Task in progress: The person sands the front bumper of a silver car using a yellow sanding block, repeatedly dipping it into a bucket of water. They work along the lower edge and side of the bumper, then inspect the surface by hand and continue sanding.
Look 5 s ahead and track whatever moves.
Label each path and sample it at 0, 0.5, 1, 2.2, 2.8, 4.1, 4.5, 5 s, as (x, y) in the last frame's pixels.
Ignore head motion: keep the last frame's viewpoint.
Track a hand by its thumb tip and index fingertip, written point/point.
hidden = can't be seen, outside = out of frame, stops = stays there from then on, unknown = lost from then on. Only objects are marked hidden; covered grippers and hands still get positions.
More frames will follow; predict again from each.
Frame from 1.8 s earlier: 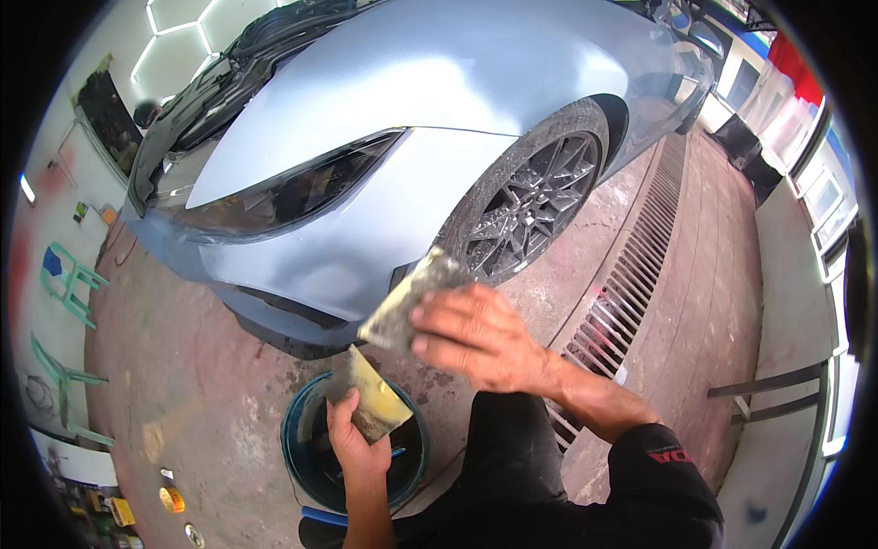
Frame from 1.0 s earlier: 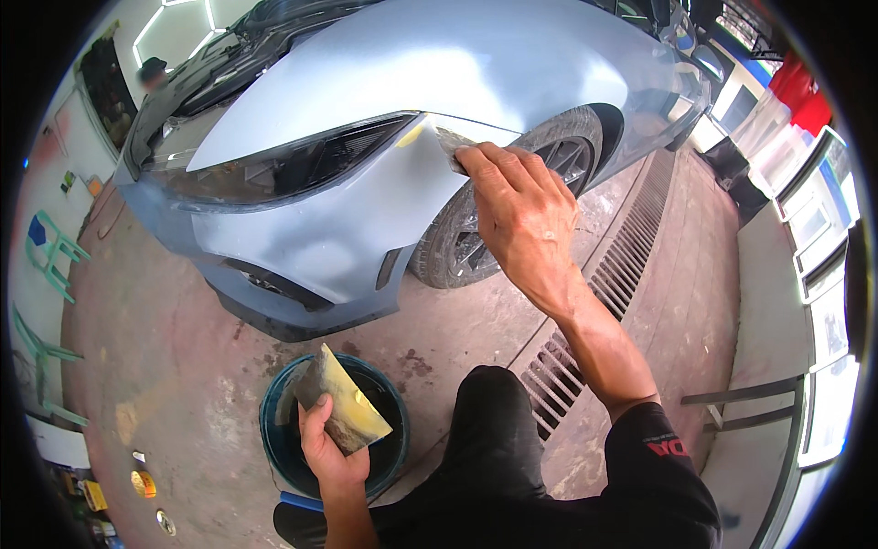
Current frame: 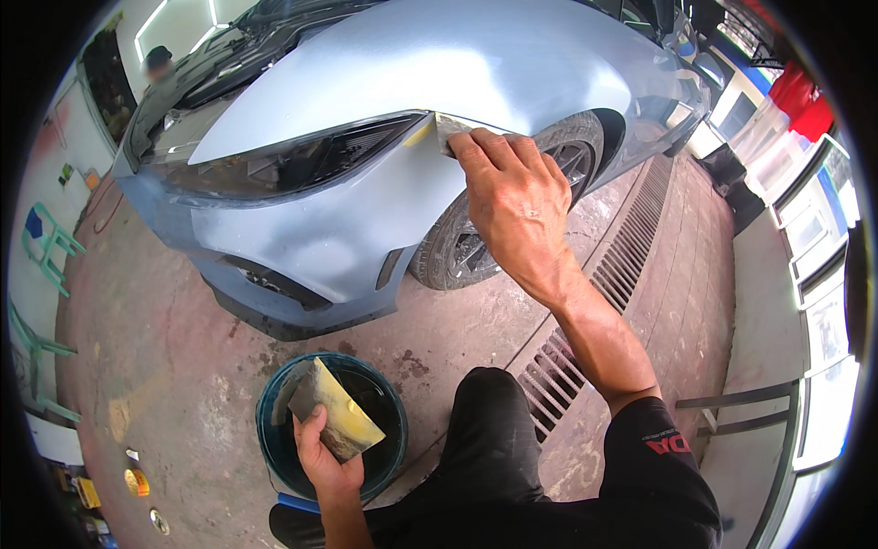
metal putty plate with a blob of yellow filler: (335, 410) (336, 410) (408, 421) (331, 469) (284, 459) (257, 457) (290, 435) (300, 426)
metal putty spreader with yellow-coated edge: (468, 137) (484, 140) (459, 363) (376, 435) (385, 474) (319, 316) (308, 402) (326, 389)
left hand: (315, 408)/(310, 385) (317, 410)/(311, 386) (379, 400)/(383, 366) (314, 463)/(313, 437) (282, 457)/(272, 441) (248, 469)/(239, 450) (281, 441)/(273, 423) (293, 434)/(283, 415)
right hand: (477, 165)/(461, 138) (495, 170)/(480, 142) (433, 339)/(443, 322) (385, 437)/(372, 406) (412, 498)/(361, 498) (321, 316)/(313, 299) (345, 422)/(308, 421) (367, 415)/(333, 420)

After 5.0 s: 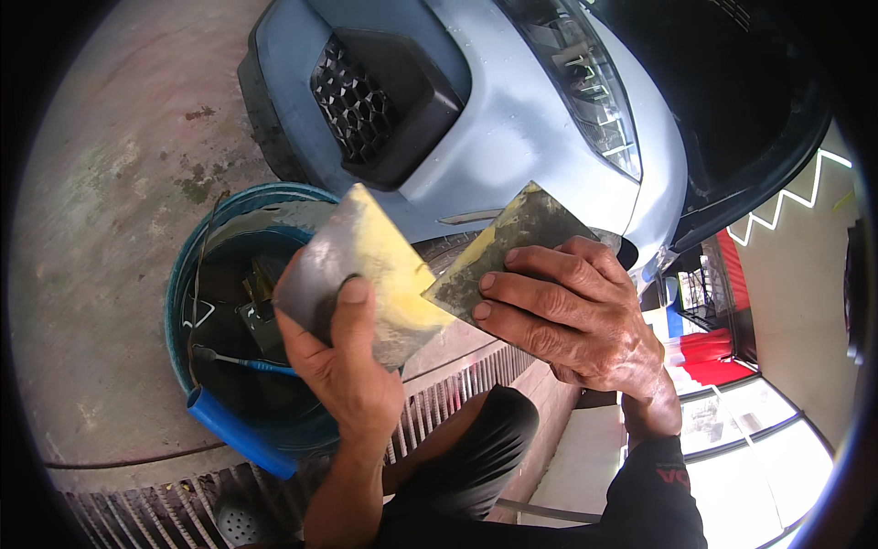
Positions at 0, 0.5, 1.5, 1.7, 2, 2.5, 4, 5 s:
metal putty plate with a blob of yellow filler: (361, 277) (333, 273) (330, 272) stops
metal putty spreader with yellow-coated edge: (513, 261) (562, 80) (553, 67) (551, 67) (553, 76) (543, 72) (544, 83) (546, 69)
left hand: (344, 281)/(320, 239) (311, 281)/(292, 248) (310, 276)/(290, 245) (309, 276)/(289, 247) (310, 281)/(290, 250) (304, 278)/(287, 249) (307, 286)/(284, 250) (313, 286)/(281, 247)
right hand: (526, 324)/(488, 304) (551, 124)/(512, 96) (555, 112)/(509, 82) (548, 114)/(505, 85) (542, 120)/(507, 94) (537, 119)/(499, 95) (536, 129)/(496, 102) (547, 112)/(505, 86)

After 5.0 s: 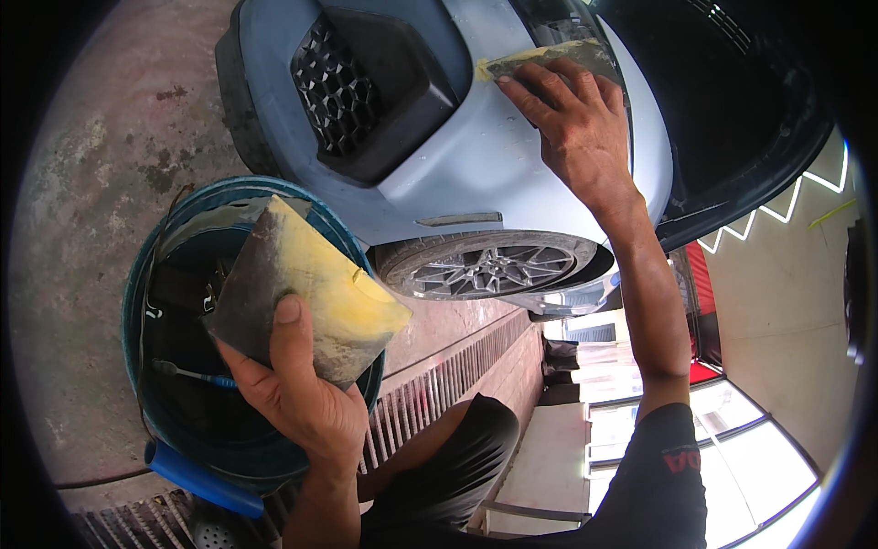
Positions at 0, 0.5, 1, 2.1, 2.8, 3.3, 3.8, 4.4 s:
metal putty plate with a blob of yellow filler: (306, 294) (308, 293) (356, 278) (327, 294) (325, 293) (323, 293) (323, 294) (342, 293)
metal putty spreader with yellow-coated edge: (553, 73) (562, 76) (443, 330) (554, 77) (559, 61) (562, 66) (562, 77) (487, 228)
left hand: (288, 304)/(251, 255) (282, 303)/(260, 261) (343, 299)/(347, 259) (282, 292)/(279, 253) (283, 294)/(278, 250) (283, 297)/(275, 254) (282, 297)/(273, 255) (312, 293)/(307, 256)
right hand: (546, 117)/(507, 85) (555, 111)/(515, 82) (476, 410)/(436, 408) (542, 128)/(500, 87) (551, 98)/(503, 63) (557, 100)/(509, 69) (557, 116)/(513, 89) (501, 303)/(462, 279)

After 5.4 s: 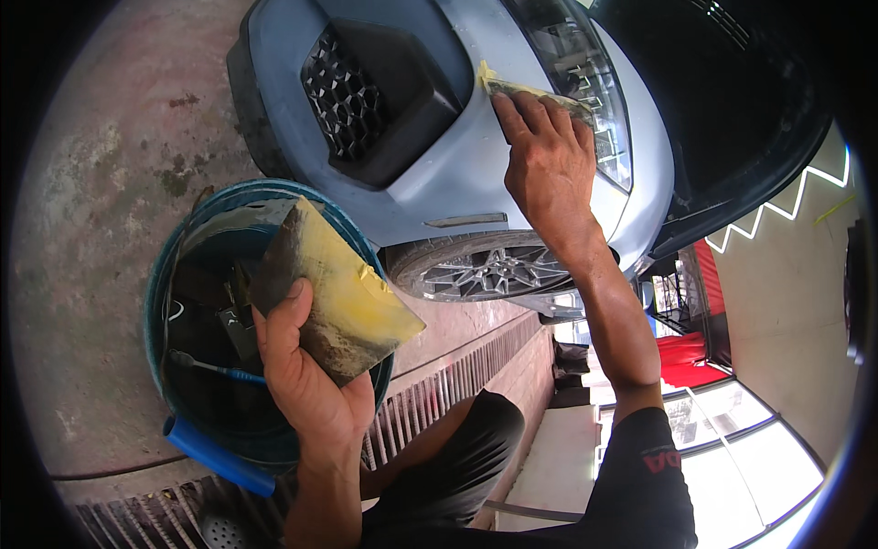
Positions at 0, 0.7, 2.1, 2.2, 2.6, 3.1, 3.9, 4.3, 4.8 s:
metal putty plate with a blob of yellow filler: (333, 292) (434, 357) (389, 315) (386, 313) (380, 293) (325, 304) (242, 311) (237, 306) (217, 306)
metal putty spreader with yellow-coated edge: (540, 103) (516, 321) (510, 289) (483, 317) (435, 340) (424, 361) (401, 348) (396, 339) (396, 339)
left hand: (284, 288)/(291, 255) (391, 342)/(412, 281) (357, 303)/(366, 277) (355, 297)/(364, 274) (352, 284)/(360, 264) (290, 309)/(304, 282) (210, 310)/(221, 281) (208, 304)/(220, 273) (188, 311)/(200, 282)
right hand: (530, 137)/(503, 97) (502, 304)/(508, 258) (527, 221)/(521, 229) (482, 254)/(487, 272) (406, 321)/(424, 315) (408, 361)/(408, 339) (387, 350)/(377, 337) (382, 344)/(373, 332) (382, 343)/(375, 330)

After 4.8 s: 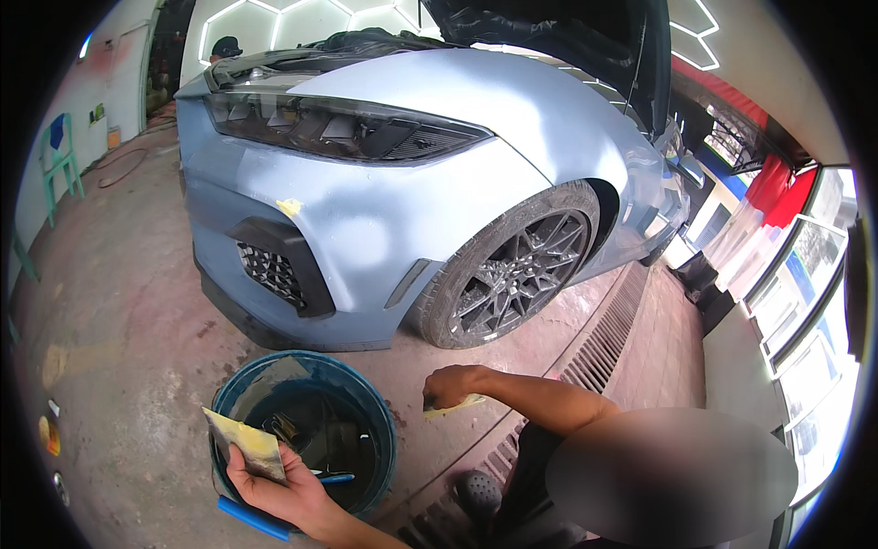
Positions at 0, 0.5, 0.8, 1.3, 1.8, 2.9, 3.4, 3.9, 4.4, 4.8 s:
metal putty plate with a blob of yellow filler: (246, 446) (244, 446) (245, 447) (249, 446) (253, 446) (260, 441) (263, 438) (264, 435) (265, 435) (279, 422)
metal putty spreader with yellow-coated edge: (453, 399) (455, 400) (454, 402) (455, 406) (449, 407) (451, 412) (450, 405) (441, 385) (415, 362) (407, 324)
left hand: (228, 454)/(232, 438) (229, 449)/(231, 434) (227, 450)/(231, 433) (228, 452)/(232, 433) (232, 449)/(233, 433) (237, 451)/(239, 436) (233, 450)/(236, 431) (235, 450)/(236, 434) (234, 448)/(237, 431) (248, 433)/(249, 408)
right hand: (438, 410)/(433, 401) (441, 410)/(437, 402) (442, 413)/(433, 405) (441, 413)/(434, 407) (436, 415)/(432, 410) (433, 419)/(427, 417) (426, 412)/(425, 409) (423, 388)/(420, 377) (409, 355)/(403, 327) (419, 335)/(405, 313)

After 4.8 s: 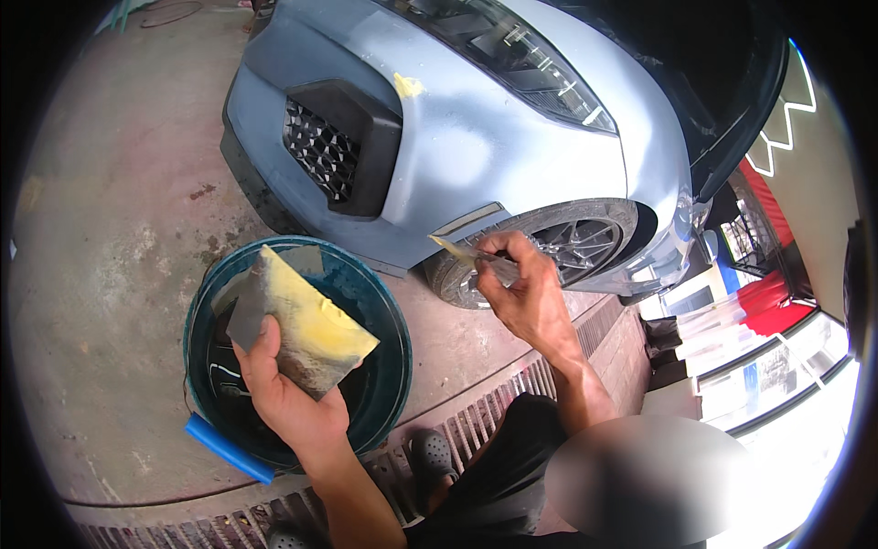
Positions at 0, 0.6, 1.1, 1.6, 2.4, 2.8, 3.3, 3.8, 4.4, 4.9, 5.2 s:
metal putty plate with a blob of yellow filler: (300, 323) (408, 327) (430, 330) (456, 346) (474, 343) (445, 348) (420, 346) (432, 345) (494, 323) (488, 321) (475, 301)
metal putty spreader with yellow-coated edge: (477, 259) (508, 340) (510, 344) (530, 287) (475, 261) (447, 259) (425, 254) (437, 254) (506, 257) (572, 285) (512, 338)
left hand: (255, 326)/(260, 294) (406, 328)/(385, 292) (417, 330)/(429, 316) (447, 334)/(447, 313) (480, 342)/(452, 300) (455, 343)/(420, 299) (428, 335)/(403, 312) (441, 338)/(414, 300) (499, 316)/(484, 288) (485, 307)/(481, 295) (477, 300)/(461, 275)
right hand: (485, 275)/(481, 248) (504, 395)/(474, 383) (507, 388)/(505, 384) (541, 290)/(530, 273) (588, 193)/(615, 173) (549, 197)/(582, 165) (640, 199)/(655, 196) (668, 215)/(660, 224) (582, 279)/(563, 247) (570, 303)/(569, 285) (524, 360)/(502, 346)

